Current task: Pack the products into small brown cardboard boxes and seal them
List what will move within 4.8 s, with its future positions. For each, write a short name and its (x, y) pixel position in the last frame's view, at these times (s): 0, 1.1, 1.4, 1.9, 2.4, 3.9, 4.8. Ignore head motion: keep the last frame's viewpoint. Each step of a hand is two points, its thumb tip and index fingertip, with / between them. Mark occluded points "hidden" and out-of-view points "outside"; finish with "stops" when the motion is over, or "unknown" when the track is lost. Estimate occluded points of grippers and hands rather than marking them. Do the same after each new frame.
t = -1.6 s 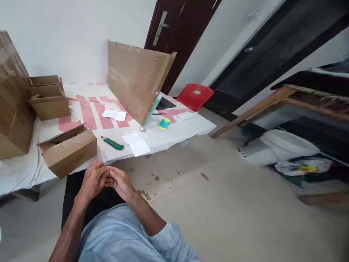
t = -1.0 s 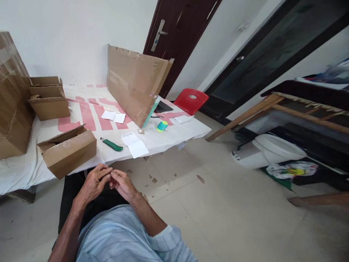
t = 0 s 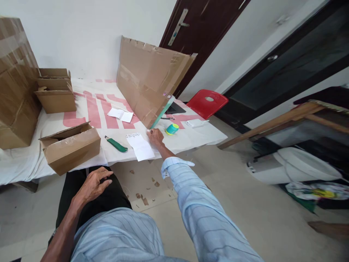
small clear tape roll: (149, 132) (74, 191) (71, 199) (75, 197) (76, 200) (87, 189) (87, 187)
left hand: (110, 180)/(116, 176) (104, 178)/(106, 170) (101, 182)/(106, 169) (98, 179)/(103, 168) (101, 181)/(104, 178) (98, 176)/(101, 177) (97, 179)/(99, 174)
right hand: (148, 130)/(148, 133) (101, 178)/(101, 171) (100, 176)/(100, 178) (102, 177)/(101, 177) (98, 182)/(98, 176) (102, 175)/(99, 169) (98, 180)/(98, 174)

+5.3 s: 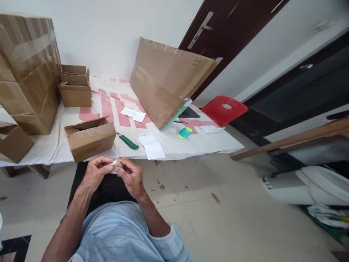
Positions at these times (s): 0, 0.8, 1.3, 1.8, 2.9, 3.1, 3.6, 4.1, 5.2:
small clear tape roll: (116, 166) (134, 158) (169, 139) (168, 139) (167, 142) stops
small brown cardboard box: (91, 140) (91, 140) (91, 140) (91, 140) (99, 147) (99, 147) (101, 165) (99, 149) (100, 149)
left hand: (114, 167)/(113, 163) (121, 166)/(121, 162) (120, 164)/(118, 160) (77, 141)/(71, 132) (87, 160)/(79, 134) (92, 162)/(83, 133) (94, 154)/(90, 137) (84, 140)/(82, 138) (90, 150)/(85, 133)
right hand: (114, 168)/(113, 164) (133, 157)/(132, 154) (170, 135)/(168, 137) (172, 136)/(169, 138) (123, 137)/(119, 133) (115, 142)/(111, 139) (114, 165)/(108, 165) (114, 153)/(117, 156) (111, 153)/(106, 146)

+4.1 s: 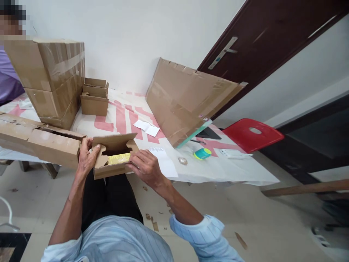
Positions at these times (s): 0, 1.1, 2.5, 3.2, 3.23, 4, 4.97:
small brown cardboard box: (113, 156) (114, 157) (111, 135) (124, 126) stops
yellow snack box: (119, 158) (117, 159) (143, 122) (119, 155) (119, 155) (124, 147) (112, 154)
left hand: (99, 145)/(97, 143) (103, 155)/(101, 139) (105, 148)/(94, 133) (114, 158)/(108, 150) (113, 157)/(107, 150) (109, 147)/(108, 140) (107, 159)/(97, 144)
right hand: (126, 162)/(128, 165) (122, 162)/(118, 154) (156, 117)/(148, 112) (134, 150)/(129, 146) (134, 152)/(129, 147) (145, 150)/(135, 140) (133, 155)/(132, 143)

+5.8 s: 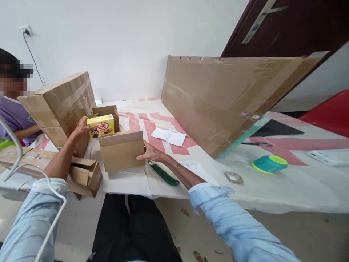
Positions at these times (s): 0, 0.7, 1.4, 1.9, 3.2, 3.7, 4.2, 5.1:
small brown cardboard box: (123, 151) (116, 156) (116, 143) (103, 134) stops
yellow snack box: (100, 126) (106, 134) (105, 130) hidden hidden hidden hidden hidden
small brown cardboard box: (82, 176) (82, 176) (82, 176) (82, 176) (122, 178) (120, 181) (117, 185) (115, 183)
small white label sticker: hidden hidden hidden hidden hidden (109, 182) (115, 182) (120, 177)
left hand: (95, 130)/(89, 122) (106, 133)/(103, 130) (108, 150)/(116, 144) (94, 156)/(102, 136) (105, 194)/(99, 160) (121, 199)/(108, 168) (130, 199)/(114, 174) (137, 193)/(120, 168)
right hand: (135, 159)/(130, 141) (130, 167)/(131, 164) (126, 155)/(127, 149) (111, 141)/(114, 143) (145, 160)/(143, 160) (144, 165)/(143, 164) (135, 170)/(132, 168) (121, 174)/(121, 179)

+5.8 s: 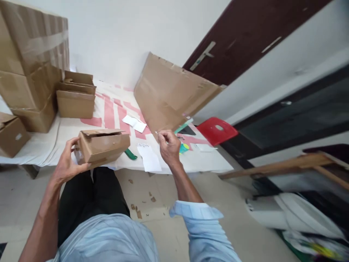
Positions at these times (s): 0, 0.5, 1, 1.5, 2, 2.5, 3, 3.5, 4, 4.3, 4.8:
small brown cardboard box: (104, 146) (102, 148) (103, 146) (102, 147) (97, 150) (95, 151) (96, 153) (93, 154) (95, 155) (98, 149) (98, 149)
pack of wet wipes: hidden hidden hidden hidden hidden hidden (99, 155) (95, 156) (95, 150) (108, 123) (88, 88)
small white label sticker: (157, 133) (154, 146) (151, 144) hidden hidden hidden hidden hidden hidden hidden hidden
left hand: (90, 162)/(81, 139) (88, 159)/(76, 139) (88, 161)/(79, 137) (87, 160)/(78, 135) (79, 165)/(72, 136) (73, 147)/(71, 135) (83, 163)/(71, 135) (79, 168)/(71, 136) (83, 172)/(70, 136) (77, 158)/(67, 126) (71, 88)/(58, 71)
right hand: (158, 135)/(157, 139) (155, 147)/(154, 150) (153, 145)/(151, 147) (154, 147)/(150, 147) (132, 147)/(133, 145) (128, 149)/(127, 149) (126, 134)/(124, 137) (101, 160)/(96, 152) (101, 157)/(91, 142) (112, 129)/(107, 106) (107, 91)/(102, 77)

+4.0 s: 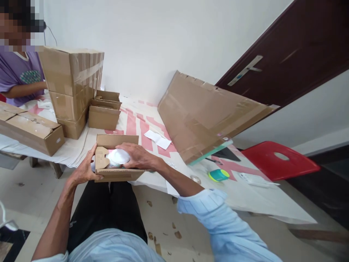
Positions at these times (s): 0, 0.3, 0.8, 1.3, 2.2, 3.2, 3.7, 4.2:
small brown cardboard box: (117, 162) (120, 157) (120, 157) (120, 157) (120, 157) (123, 154) (110, 128) (107, 123)
pack of wet wipes: (117, 157) (135, 133) (120, 103) (116, 126) (150, 67) (108, 120) hidden hidden
left hand: (105, 176)/(97, 142) (102, 161)/(97, 133) (107, 103)/(98, 90) (111, 117)/(109, 117) unknown
right hand: (122, 165)/(114, 150) (138, 140)/(135, 119) (137, 106)/(132, 94) (124, 119)/(124, 124) (170, 83)/(156, 75) (131, 141)/(130, 148) (119, 120)/(121, 124) (118, 117)/(118, 116)

